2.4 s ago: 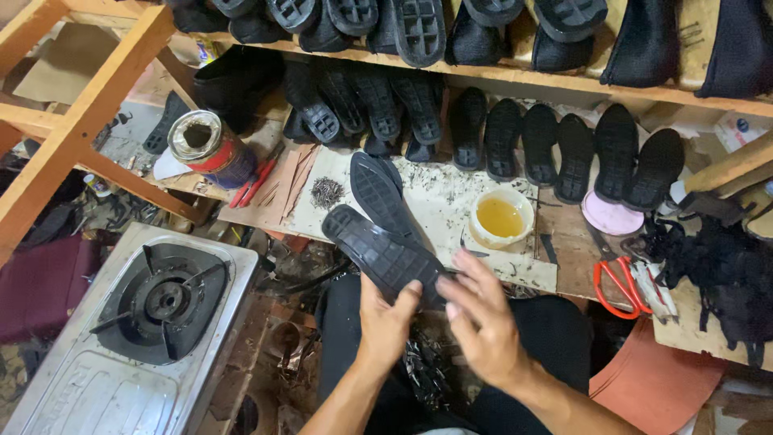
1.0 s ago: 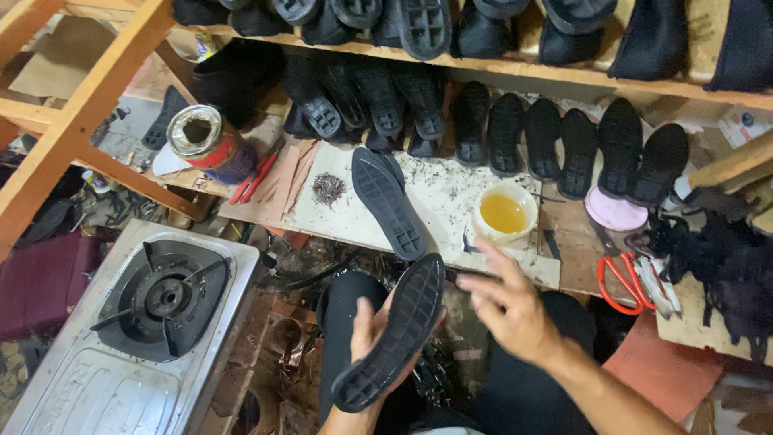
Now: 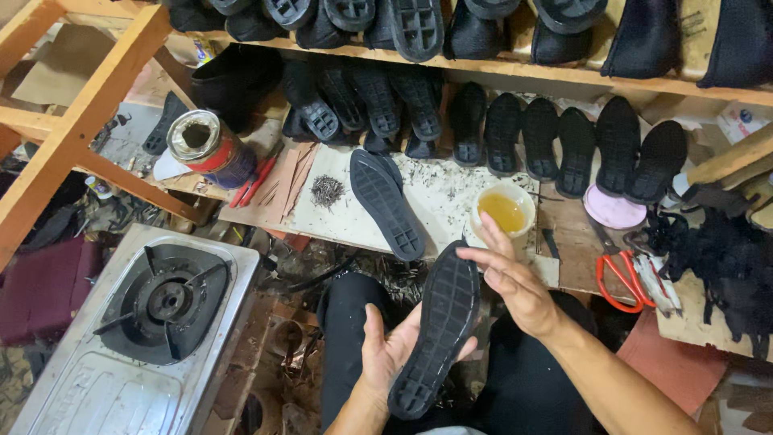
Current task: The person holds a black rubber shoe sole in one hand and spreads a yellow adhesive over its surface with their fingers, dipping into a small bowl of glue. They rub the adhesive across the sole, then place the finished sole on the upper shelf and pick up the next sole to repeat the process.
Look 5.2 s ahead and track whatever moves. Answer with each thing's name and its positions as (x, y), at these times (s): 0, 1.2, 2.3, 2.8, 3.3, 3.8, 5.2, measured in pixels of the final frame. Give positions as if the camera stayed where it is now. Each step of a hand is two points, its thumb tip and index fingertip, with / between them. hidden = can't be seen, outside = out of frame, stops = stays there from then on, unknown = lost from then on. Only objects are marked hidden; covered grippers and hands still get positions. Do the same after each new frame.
black rubber shoe sole: (437, 329) (412, 299) (460, 234) outside outside hidden outside
black rubber shoe sole: (385, 204) (385, 204) (385, 204) (385, 204) (385, 204) (385, 204) (391, 292)
left hand: (362, 303)/(452, 288) (349, 268)/(425, 237) (351, 254)/(388, 195) (566, 236)/(597, 159) outside/(604, 423) unknown
right hand: (492, 279)/(462, 265) (441, 368)/(428, 330) (505, 305)/(516, 261) (621, 47)/outside (626, 54)/outside (497, 198)/(501, 168) (483, 239)/(492, 205)

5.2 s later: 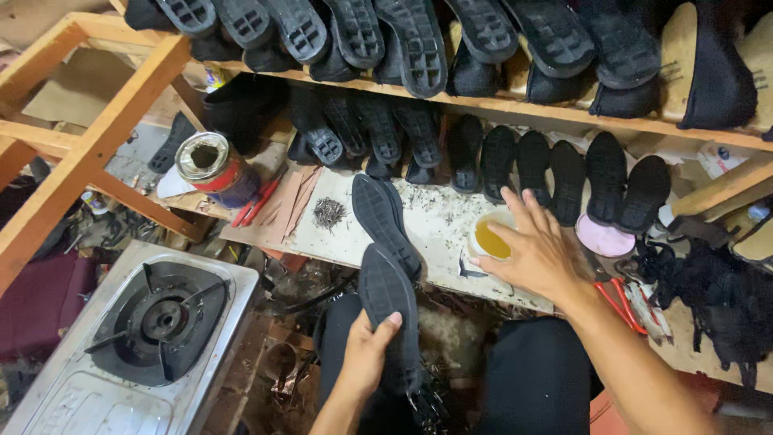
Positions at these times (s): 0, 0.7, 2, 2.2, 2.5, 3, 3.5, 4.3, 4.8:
black rubber shoe sole: (391, 314) (415, 338) (407, 313) (415, 304) (414, 313) (420, 321) (424, 315) (406, 280) (437, 333)
left hand: (393, 315)/(397, 300) (412, 328)/(426, 315) (400, 289)/(410, 278) (415, 298)/(419, 281) (419, 323)/(424, 304) (418, 334)/(427, 294) (420, 329)/(427, 284) (417, 298)/(406, 261) (361, 322)/(405, 315)
right hand: (480, 263)/(488, 231) (463, 350)/(444, 322) (457, 351)/(443, 334) (454, 343)/(448, 305) (497, 271)/(503, 250) (481, 302)/(473, 282) (469, 330)/(446, 321) (459, 337)/(439, 325) (502, 299)/(503, 242)

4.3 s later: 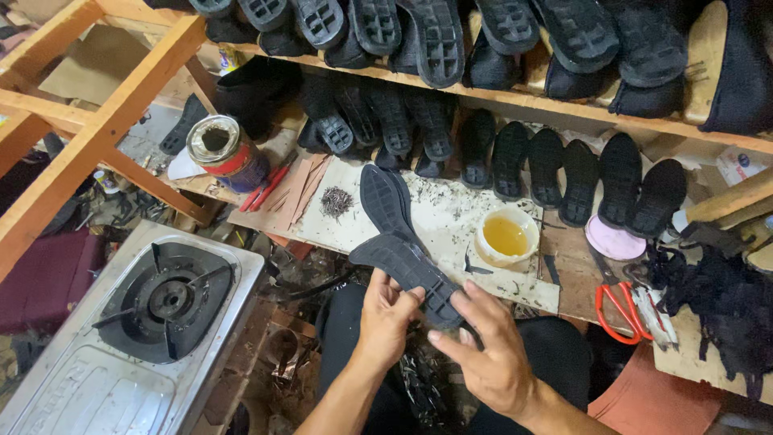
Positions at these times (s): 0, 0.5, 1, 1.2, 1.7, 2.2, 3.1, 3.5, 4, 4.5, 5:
black rubber shoe sole: (411, 273) (438, 327) (433, 317) (423, 321) (440, 332) (434, 332) (406, 319) (425, 328) (427, 319) (434, 307) (411, 284)
left hand: (420, 291)/(411, 254) (363, 313)/(408, 308) (435, 331)/(434, 300) (424, 329)/(419, 301) (432, 327)/(438, 283) (430, 325)/(433, 279) (408, 329)/(411, 290) (423, 341)/(435, 297) (425, 336)/(433, 284) (434, 328)/(437, 269) (422, 299)/(409, 252)
right hand: (461, 332)/(442, 320) (506, 297)/(510, 240) (483, 257)/(492, 223) (497, 258)/(509, 238) (472, 319)/(450, 297) (474, 318)/(448, 307) (499, 262)/(509, 247) (472, 340)/(446, 318) (475, 334)/(454, 321) (477, 316)/(452, 300) (469, 353)/(449, 341)

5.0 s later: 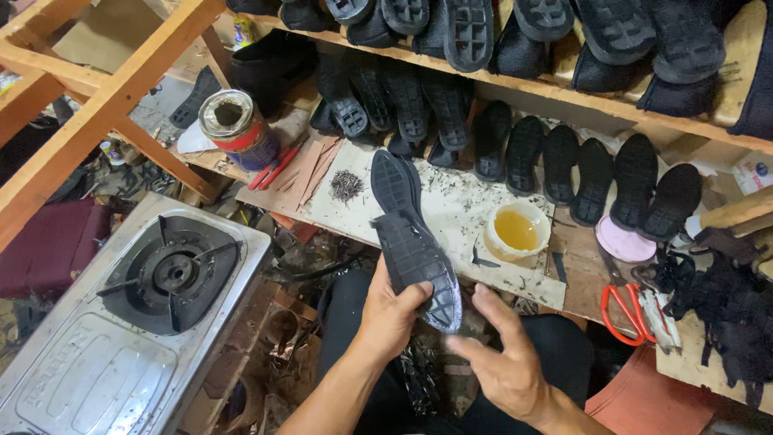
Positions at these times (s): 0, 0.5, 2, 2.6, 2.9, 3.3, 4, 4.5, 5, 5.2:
black rubber shoe sole: (418, 272) (416, 322) (422, 304) (410, 280) (430, 254) (647, 94) outside (755, 22) outside outside
black rubber shoe sole: (395, 188) (395, 188) (395, 188) (395, 188) (395, 188) (395, 188) (395, 188) (395, 188) (395, 188) (404, 204)
left hand: (429, 288)/(417, 240) (375, 307)/(419, 286) (356, 265)/(437, 245) (350, 251)/(391, 216) (362, 255)/(378, 207) (443, 120)/(491, 53) (402, 309)/(419, 288) (373, 310)/(381, 289) (371, 307)/(381, 290) (363, 298)/(379, 304)
right hand: (471, 344)/(454, 330) (488, 311)/(485, 242) (437, 331)/(431, 302) (414, 369)/(425, 317) (447, 345)/(465, 288) (641, 218)/(698, 173) (737, 113)/outside (731, 131)/(772, 80) (567, 198)/(582, 169) (423, 264)/(422, 231)

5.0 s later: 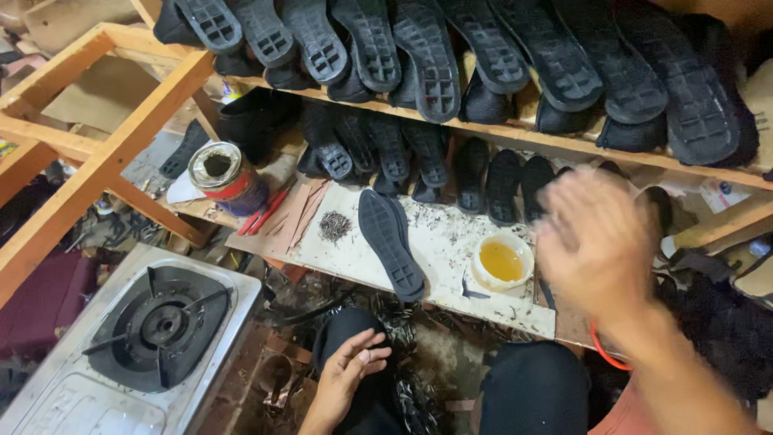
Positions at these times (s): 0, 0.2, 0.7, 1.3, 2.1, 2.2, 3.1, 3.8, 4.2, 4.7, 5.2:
black rubber shoe sole: (390, 244) (389, 247) (395, 259) (381, 339) (434, 373) (442, 366) (416, 324) (413, 359) (446, 366) (426, 340) (427, 323)
left hand: (365, 347)/(374, 328) (357, 338)/(373, 342) (348, 335)/(366, 317) (378, 346)/(390, 346) (422, 354)/(436, 329) (428, 361)/(444, 333) (405, 314)/(412, 299) (412, 363)/(416, 329) (430, 372)/(444, 328) (418, 352)/(428, 308) (415, 323)/(416, 285)
right hand: (544, 230)/(555, 202) (413, 301)/(410, 267) (409, 312)/(412, 277) (501, 274)/(512, 250) (473, 373)/(454, 345) (480, 360)/(457, 341) (456, 384)/(450, 337) (491, 289)/(501, 271) (474, 366)/(451, 342) (472, 369)/(456, 376) (481, 366)/(455, 365)

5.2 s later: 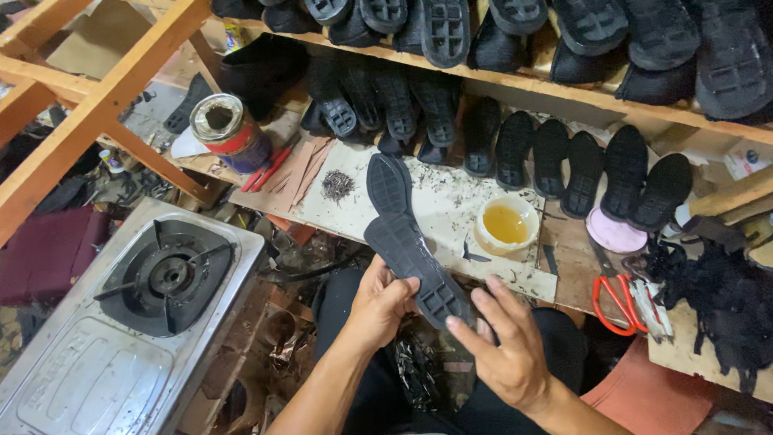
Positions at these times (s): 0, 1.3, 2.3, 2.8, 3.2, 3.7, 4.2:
black rubber shoe sole: (420, 273) (424, 306) (439, 317) (419, 313) (422, 313) (429, 301) (433, 286)
left hand: (414, 282)/(416, 246) (421, 319)/(430, 285) (434, 329)/(445, 282) (419, 322)/(425, 285) (420, 332)/(430, 282) (429, 329)/(437, 276) (437, 303)/(436, 259)
right hand: (478, 325)/(451, 322) (492, 253)/(504, 231) (476, 305)/(450, 291) (502, 261)/(507, 245) (486, 291)/(480, 280) (487, 320)/(459, 310) (482, 313)/(459, 302)

